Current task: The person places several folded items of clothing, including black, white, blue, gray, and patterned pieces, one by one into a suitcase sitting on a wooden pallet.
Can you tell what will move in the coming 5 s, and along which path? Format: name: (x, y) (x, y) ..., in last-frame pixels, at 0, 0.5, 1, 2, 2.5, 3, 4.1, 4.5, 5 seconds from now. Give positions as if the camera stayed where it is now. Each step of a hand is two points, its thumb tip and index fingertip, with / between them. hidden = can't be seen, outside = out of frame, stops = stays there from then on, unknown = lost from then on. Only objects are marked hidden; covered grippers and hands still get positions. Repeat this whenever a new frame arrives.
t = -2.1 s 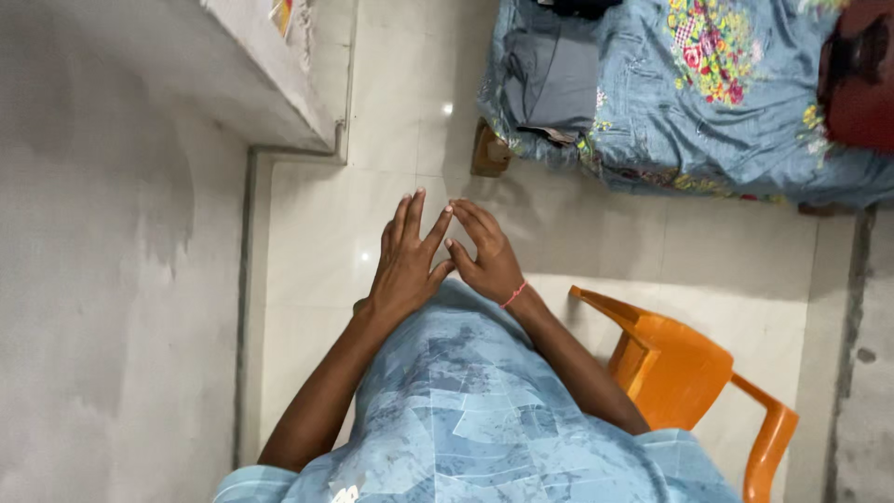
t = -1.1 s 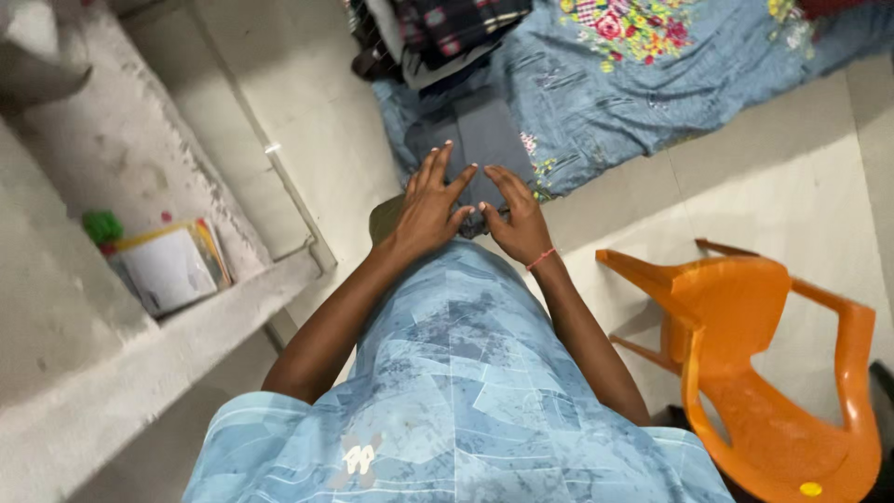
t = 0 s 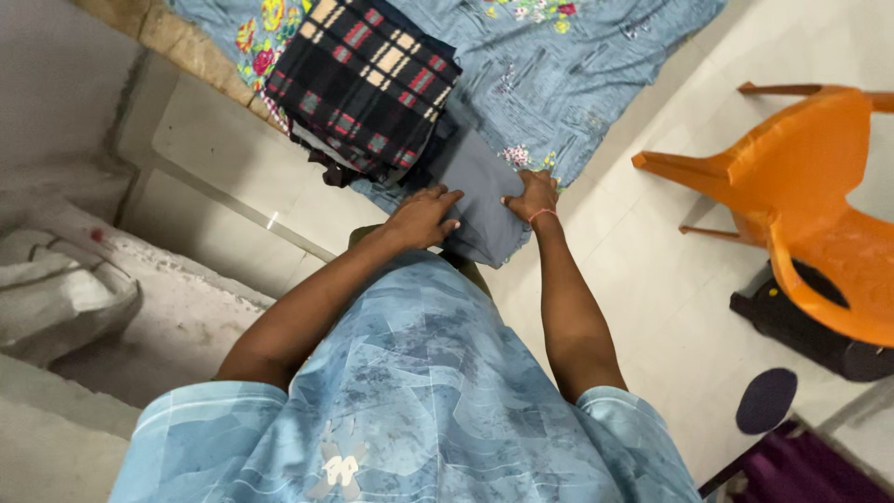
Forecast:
folded gray garment: (481, 196) (470, 231) (479, 227) (510, 270) (576, 350) (638, 422) (826, 468) outside outside
left hand: (456, 224)/(461, 187) (433, 230)/(469, 198) (452, 222)/(452, 190) (484, 257)/(485, 227) (581, 391)/(591, 330) (661, 459)/(681, 417) outside outside outside
right hand: (501, 202)/(517, 174) (493, 261)/(496, 234) (501, 253)/(514, 230) (568, 303)/(581, 287) (608, 418)/(630, 385) (663, 493)/(683, 483) outside outside outside

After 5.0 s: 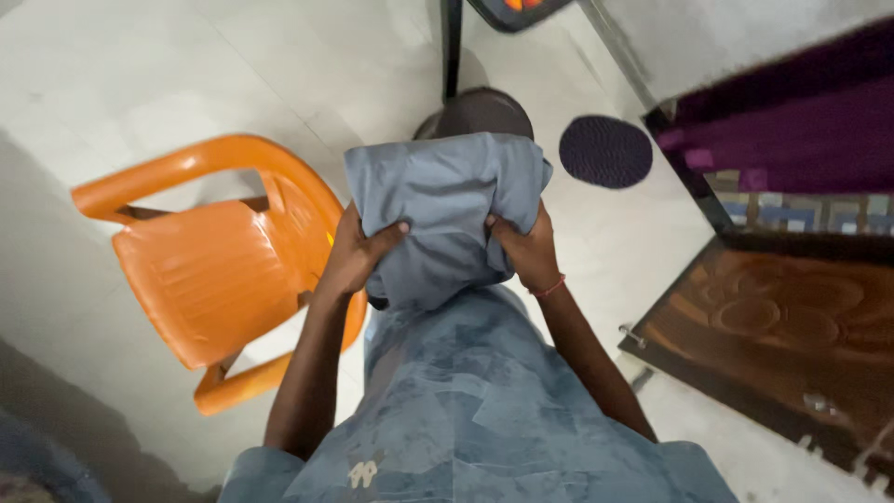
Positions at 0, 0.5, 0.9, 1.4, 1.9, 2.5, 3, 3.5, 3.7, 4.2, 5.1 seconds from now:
folded gray garment: (444, 212) (387, 56) outside outside outside outside outside outside outside outside outside
left hand: (401, 231)/(391, 194) (343, 63)/(323, 33) outside outside outside outside outside outside outside outside outside
right hand: (490, 219)/(502, 188) (439, 62)/(438, 46) outside outside outside outside outside outside outside outside outside

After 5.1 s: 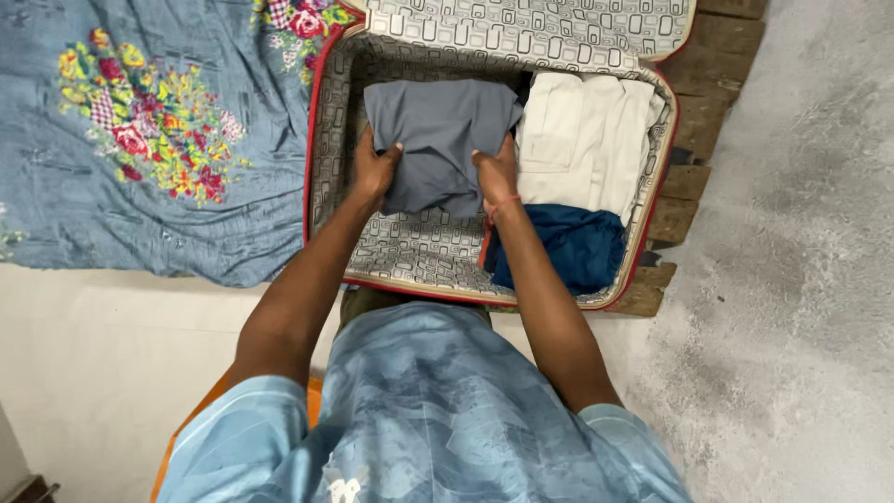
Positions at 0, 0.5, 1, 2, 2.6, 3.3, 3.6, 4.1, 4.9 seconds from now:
left hand: (402, 141)/(381, 113) (417, 139)/(383, 95) (415, 187)/(411, 145) (465, 412)/(494, 393) outside outside outside outside outside
right hand: (474, 152)/(490, 119) (474, 151)/(515, 119) (465, 211)/(471, 168) (478, 412)/(495, 393) outside outside outside outside outside

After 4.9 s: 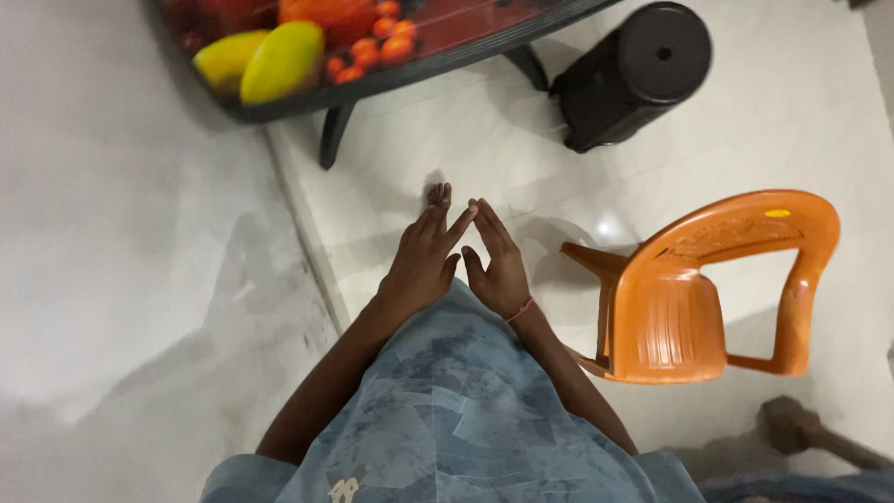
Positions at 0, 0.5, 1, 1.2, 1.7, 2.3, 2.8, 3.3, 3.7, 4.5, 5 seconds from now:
left hand: (456, 254)/(472, 202) (536, 88)/(588, 38) (640, 49)/(696, 6) (704, 32)/outside (842, 57)/outside outside outside outside outside outside outside
right hand: (466, 251)/(470, 205) (552, 97)/(578, 48) (643, 62)/(680, 21) (714, 34)/outside (867, 55)/outside outside outside outside outside outside outside

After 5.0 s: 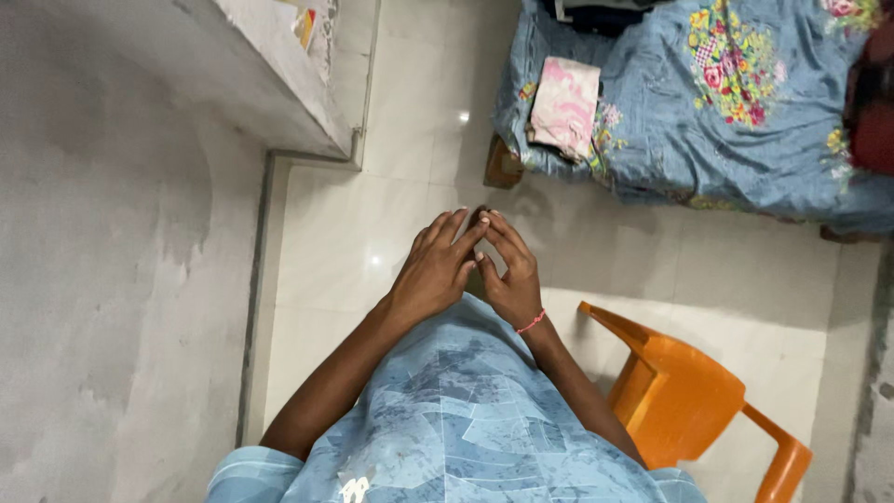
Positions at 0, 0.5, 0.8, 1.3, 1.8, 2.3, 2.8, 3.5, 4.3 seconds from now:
pink and white folded cloth: (566, 106) (566, 106) (566, 106) (566, 106) (566, 106) (557, 108) (558, 107) (558, 98) (610, 67)
left hand: (470, 264)/(480, 218) (543, 114)/(553, 67) (571, 85)/(584, 37) (585, 6)/outside (552, 52)/(579, 29) (538, 111)/(530, 102) (545, 114)/(526, 98) (559, 84)/(551, 95) (586, 55)/(613, 41)
right hand: (482, 254)/(478, 222) (555, 98)/(553, 70) (588, 56)/(582, 37) outside (581, 51)/(584, 34) (574, 122)/(593, 106) (572, 105)/(586, 103) (574, 98)/(567, 94) (618, 66)/(642, 64)

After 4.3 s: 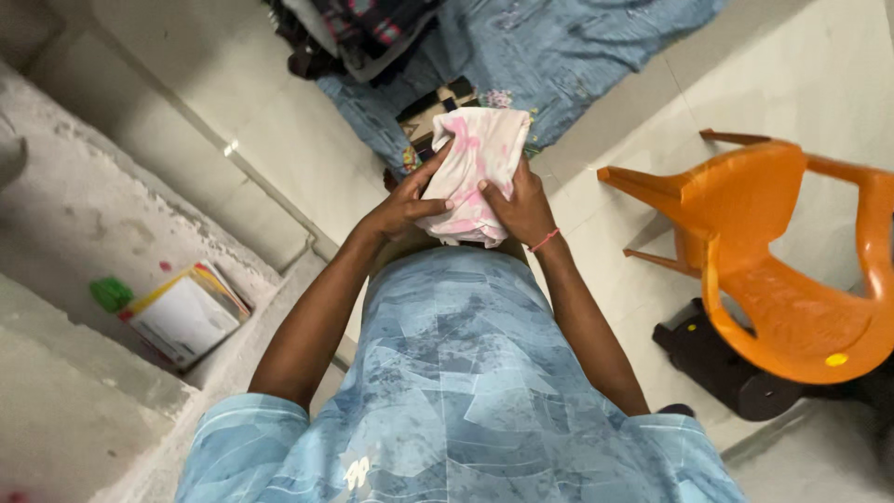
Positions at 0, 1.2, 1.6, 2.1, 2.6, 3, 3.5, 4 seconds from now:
pink and white folded cloth: (475, 175) (658, 320) (688, 339) (732, 360) (748, 425) (762, 468) (800, 477) outside
left hand: (450, 210)/(454, 143) (653, 336)/(694, 307) (694, 345)/(733, 333) (765, 362)/(789, 363) (780, 433)/(795, 436) (789, 475)/(807, 479) (824, 482)/(839, 485) outside
right hand: (484, 182)/(501, 144) (669, 341)/(683, 329) (695, 356)/(705, 352) (742, 372)/(745, 374) (760, 444)/(759, 441) (781, 489)/(783, 488) (818, 499)/(819, 497) outside

